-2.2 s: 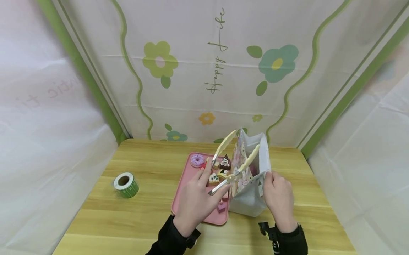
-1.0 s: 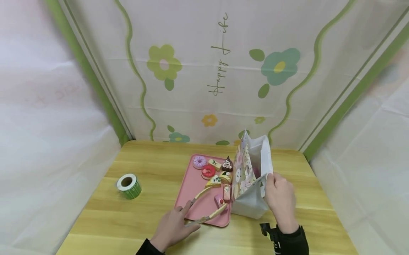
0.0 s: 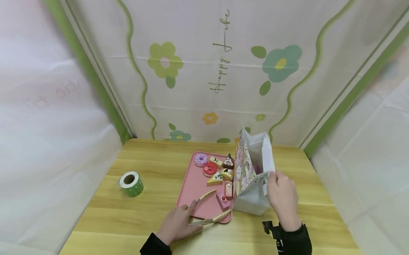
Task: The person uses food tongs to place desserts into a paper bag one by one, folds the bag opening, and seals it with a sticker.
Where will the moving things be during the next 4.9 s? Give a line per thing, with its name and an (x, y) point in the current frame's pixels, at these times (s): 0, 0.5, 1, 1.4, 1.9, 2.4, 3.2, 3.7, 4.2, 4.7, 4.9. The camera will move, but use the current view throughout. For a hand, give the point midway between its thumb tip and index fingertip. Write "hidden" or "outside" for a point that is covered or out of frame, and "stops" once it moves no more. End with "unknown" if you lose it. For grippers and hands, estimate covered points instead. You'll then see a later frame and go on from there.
yellow-tipped metal tongs: (206, 212) (205, 212) (205, 211) (204, 212) (200, 210) (197, 204) (196, 198) (197, 189) (200, 176) (210, 166) (219, 161)
pink cake with red cherry: (223, 200) (223, 200) (222, 200) (221, 200) (217, 198) (215, 192) (214, 183) (213, 170) (218, 155) (231, 144) (241, 142)
left hand: (199, 218) (199, 217) (199, 216) (198, 217) (195, 215) (191, 210) (190, 203) (191, 196) (196, 183) (206, 172) (213, 167)

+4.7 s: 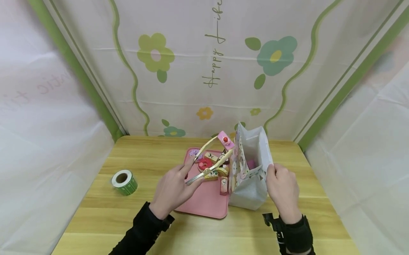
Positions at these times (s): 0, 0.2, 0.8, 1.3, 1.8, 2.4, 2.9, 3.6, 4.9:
yellow-tipped metal tongs: (204, 164) (213, 159) (232, 146) (236, 145) (236, 143) (196, 164) (206, 196) (208, 195) (210, 196)
pink cake with red cherry: (226, 141) (235, 139) (255, 133) (258, 135) hidden hidden hidden hidden hidden
left hand: (200, 169) (207, 165) (226, 151) (230, 149) (230, 148) (191, 171) (199, 206) (203, 208) (205, 205)

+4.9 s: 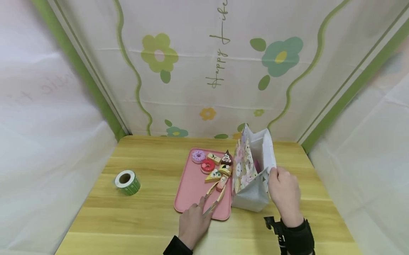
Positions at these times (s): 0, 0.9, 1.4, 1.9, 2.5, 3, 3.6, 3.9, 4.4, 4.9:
yellow-tipped metal tongs: (213, 198) (209, 198) (208, 195) (207, 192) (210, 184) (219, 172) (233, 160) (237, 159) (243, 151) (242, 150)
peach rectangular cake: (222, 183) (220, 181) (220, 175) (223, 168) (229, 156) (240, 145) (257, 140) (259, 141) (266, 135) hidden
left hand: (208, 207) (203, 208) (202, 205) (203, 201) (207, 192) (215, 181) (227, 171) (230, 168) (236, 159) (237, 156)

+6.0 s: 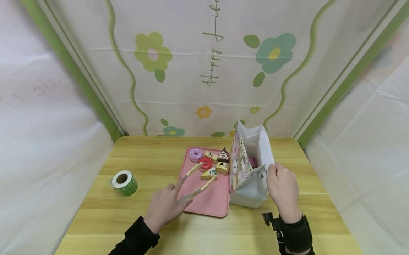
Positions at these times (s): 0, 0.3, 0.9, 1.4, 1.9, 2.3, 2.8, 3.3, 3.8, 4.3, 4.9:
yellow-tipped metal tongs: (192, 185) (194, 189) (199, 190) (204, 185) (203, 186) (203, 186) (204, 186) (202, 185) (202, 180) (205, 176) (214, 170)
yellow triangular cake slice: (210, 174) (210, 174) (210, 174) (213, 173) (213, 174) (212, 174) (214, 173) (211, 170) (214, 161) (218, 155) (231, 145)
left hand: (187, 190) (188, 194) (194, 194) (199, 189) (198, 190) (198, 190) (199, 190) (198, 190) (198, 187) (202, 184) (211, 178)
right hand: (274, 171) (274, 172) (273, 171) (273, 172) (272, 170) (270, 161) (272, 158) stops

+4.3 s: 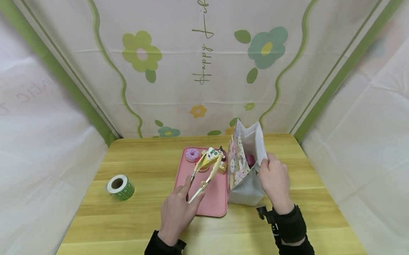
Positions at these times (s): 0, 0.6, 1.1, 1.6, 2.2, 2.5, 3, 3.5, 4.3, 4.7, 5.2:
yellow-tipped metal tongs: (201, 178) (208, 172) (221, 161) (236, 153) (240, 150) (238, 152) (239, 150) (212, 163) (199, 184) (206, 178) (209, 178)
yellow triangular cake slice: (210, 157) (221, 148) (234, 138) (252, 131) (256, 132) (253, 136) hidden hidden hidden hidden hidden
left hand: (198, 186) (206, 180) (217, 172) (232, 162) (234, 159) (233, 159) (233, 157) (205, 171) (192, 192) (201, 185) (205, 183)

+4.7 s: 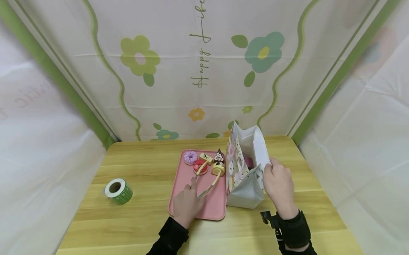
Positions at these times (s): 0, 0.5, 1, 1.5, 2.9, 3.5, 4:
yellow-tipped metal tongs: (204, 181) (207, 181) (203, 184) (205, 186) (197, 177) (199, 170) (214, 158)
yellow roll cake: (218, 169) (218, 169) (217, 173) (216, 174) (211, 152) (214, 140) (234, 130)
left hand: (200, 188) (203, 186) (197, 190) (199, 192) (194, 187) (195, 180) (207, 171)

